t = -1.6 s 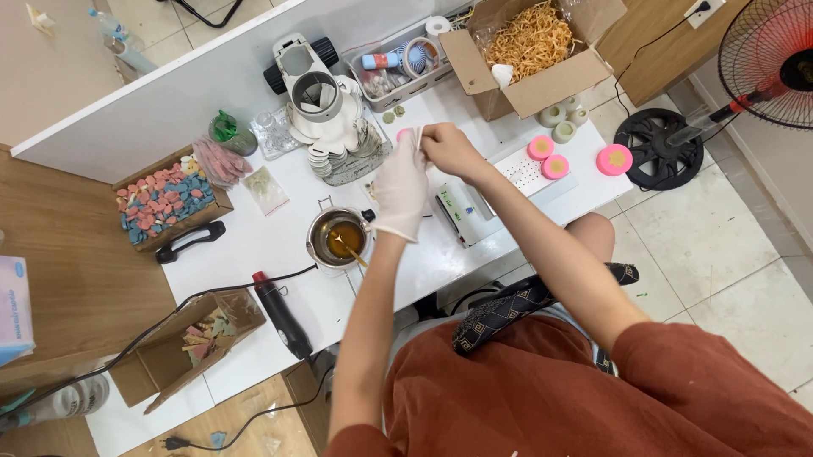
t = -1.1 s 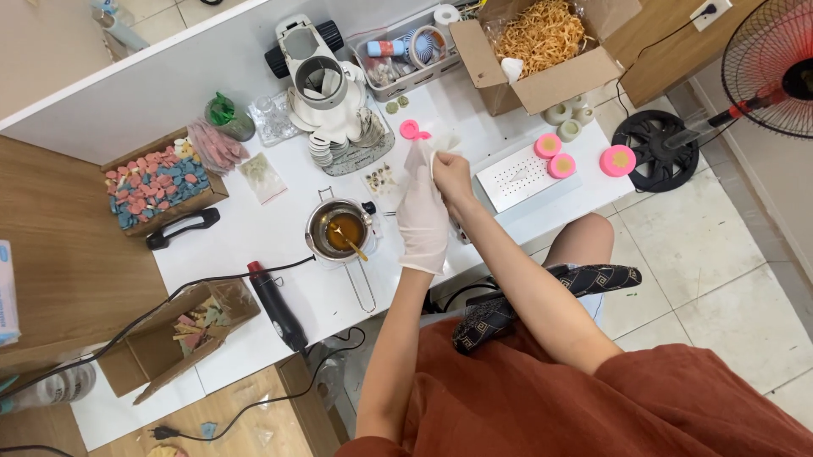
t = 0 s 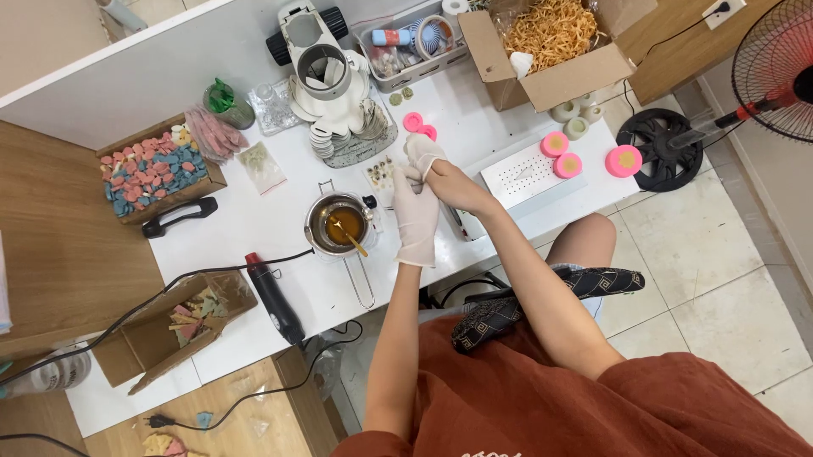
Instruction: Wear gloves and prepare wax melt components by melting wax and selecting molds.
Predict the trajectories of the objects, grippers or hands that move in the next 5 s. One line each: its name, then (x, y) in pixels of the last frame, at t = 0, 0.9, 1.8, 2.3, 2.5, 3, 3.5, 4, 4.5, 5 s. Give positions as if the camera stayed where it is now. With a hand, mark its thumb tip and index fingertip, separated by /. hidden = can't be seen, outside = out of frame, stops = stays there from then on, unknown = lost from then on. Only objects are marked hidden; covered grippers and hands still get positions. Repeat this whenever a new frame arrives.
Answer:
left hand: (431, 181)/(421, 179) (447, 193)/(445, 178) (456, 193)/(456, 166) (443, 186)/(437, 171) (399, 144)/(424, 144) (373, 149)/(393, 137) (378, 156)/(398, 161) (380, 151)/(390, 127) (392, 154)/(392, 130) (467, 181)/(441, 158)
right hand: (421, 168)/(412, 174) (439, 143)/(448, 164) (440, 140)/(423, 130) (474, 118)/(445, 98) (439, 142)/(419, 125) (453, 138)/(418, 126) (457, 136)/(411, 136) (469, 135)/(444, 134) (470, 129)/(422, 119) (471, 127)/(432, 120)

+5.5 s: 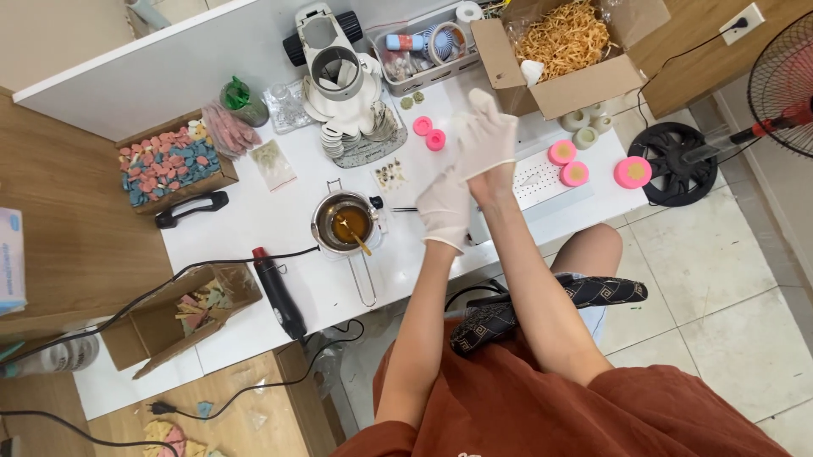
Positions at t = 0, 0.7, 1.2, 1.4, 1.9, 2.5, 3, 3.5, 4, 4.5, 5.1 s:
gold stirring spoon: (356, 237) (356, 237) (356, 237) (356, 237) (356, 237) (356, 237) (356, 237) (356, 237) (356, 237) (347, 208) (350, 211)
left hand: (456, 174)/(454, 179) (470, 193)/(465, 198) (452, 187)/(442, 170) (459, 179)/(446, 162) (470, 203)/(471, 190) (465, 215)/(464, 195) (513, 200)/(474, 181) (533, 231)/(535, 214) (381, 276)/(388, 277) (379, 265)/(397, 262) (376, 262)/(397, 268)
right hand: (494, 114)/(482, 107) (489, 109)/(464, 80) (446, 130)/(438, 97) (464, 127)/(449, 100) (449, 140)/(414, 139) (516, 97)/(470, 77) (542, 94)/(503, 63) (533, 100)/(481, 78) (380, 255)/(380, 227) (373, 208)/(370, 202) (384, 195)/(382, 195)

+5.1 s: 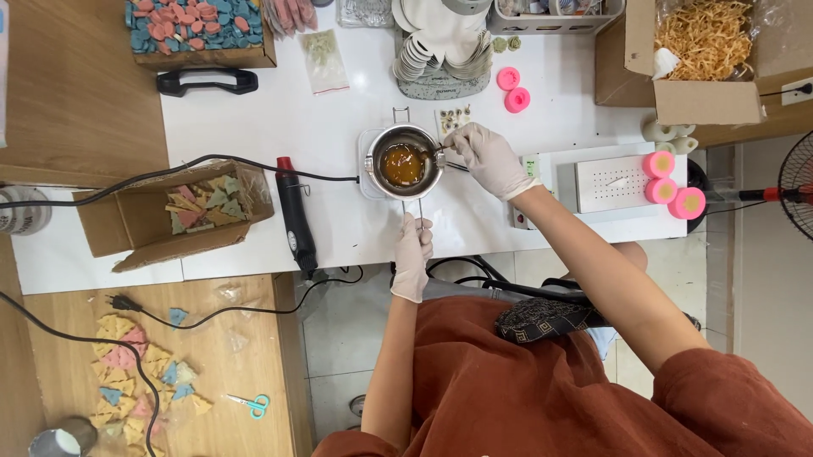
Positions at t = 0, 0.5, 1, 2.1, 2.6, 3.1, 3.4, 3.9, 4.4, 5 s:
steel melting pot with wire handle: (404, 161) (404, 162) (399, 163) (400, 159) (398, 156) (399, 155) (394, 157) (387, 160) stops
gold stirring spoon: (428, 152) (437, 166) (432, 156) (430, 163) (435, 169) (427, 164) (409, 176) stops
left hand: (408, 213)/(429, 225) (408, 212)/(427, 224) (408, 213)/(429, 224) (406, 210)/(426, 221) (405, 209)/(426, 220) (403, 208)/(424, 219) (398, 212)/(419, 223) (393, 214)/(410, 225) (388, 221)/(366, 222) (378, 222)/(363, 222)
right hand: (456, 143)/(452, 142) (456, 156)/(453, 164) (465, 151)/(449, 151) (462, 164)/(447, 161) (456, 183)/(450, 169) (452, 177)/(449, 179) (509, 133)/(491, 146) (469, 208)/(468, 199) (537, 183)/(528, 176) (621, 180)/(624, 172)

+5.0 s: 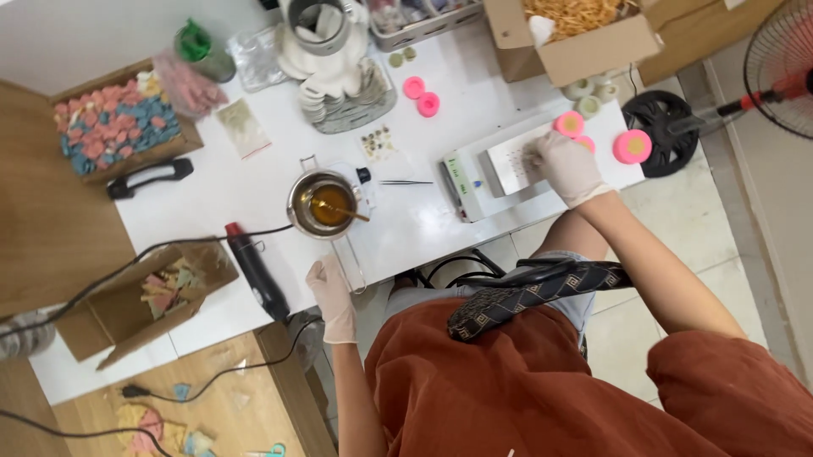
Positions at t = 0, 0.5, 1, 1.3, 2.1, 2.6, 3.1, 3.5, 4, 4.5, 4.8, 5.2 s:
thin metal pin: (528, 159) (357, 188) (346, 186) (346, 193) (353, 190) (345, 183) (344, 182) (348, 197) (345, 201) (344, 189) (337, 195) (332, 184)
left hand: (328, 259)/(320, 262) (332, 251)/(352, 242) (333, 249)/(351, 245) (331, 248)/(351, 246) stops
right hand: (534, 158)/(535, 151) (374, 187)/(368, 181) (357, 192)/(350, 185) (359, 193)/(349, 187) (364, 195)/(355, 191) (351, 185)/(348, 180) (357, 188)/(348, 179) (362, 198)/(357, 195) (359, 203)/(349, 199) (357, 193)/(352, 189) (352, 199)/(344, 195) (346, 192)/(344, 186)

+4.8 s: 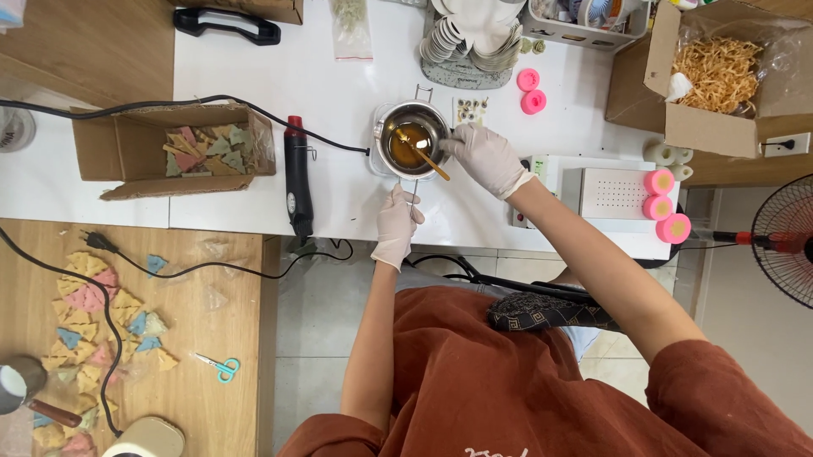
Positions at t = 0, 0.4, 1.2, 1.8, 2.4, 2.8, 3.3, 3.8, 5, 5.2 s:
thin metal pin: (438, 142) (436, 130) hidden hidden hidden hidden hidden hidden (457, 153) (454, 144)
right hand: (453, 153)/(447, 145) (447, 144)/(448, 137) (444, 137)/(445, 135) (443, 142)/(445, 141) (450, 132)/(450, 129) (448, 127)/(448, 120) (451, 139)/(453, 129) (448, 138)/(449, 135) (471, 159)/(463, 151) (465, 148)/(464, 142)

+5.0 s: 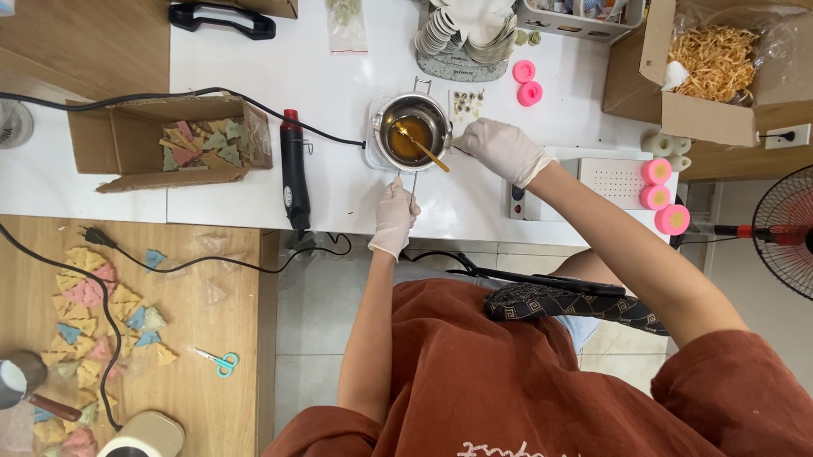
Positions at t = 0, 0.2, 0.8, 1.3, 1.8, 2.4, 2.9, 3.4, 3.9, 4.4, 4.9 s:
thin metal pin: (450, 143) (446, 134) (430, 122) (441, 112) hidden hidden hidden hidden hidden hidden hidden
left hand: (396, 179)/(409, 195) (398, 179)/(410, 197) (397, 181)/(410, 195) (398, 179)/(410, 195) (390, 174)/(405, 190) (393, 172)/(404, 181) (391, 170)/(402, 179) (392, 166)/(404, 176) stops
right hand: (464, 150)/(456, 142) (458, 138)/(456, 132) (441, 126)/(444, 122) (445, 106)/(447, 106) (419, 99)/(423, 95) (435, 113)/(436, 106) (417, 98)/(422, 96) (436, 110)/(434, 101) (423, 95)/(429, 93) (431, 108)/(430, 105) (432, 104)/(430, 101)

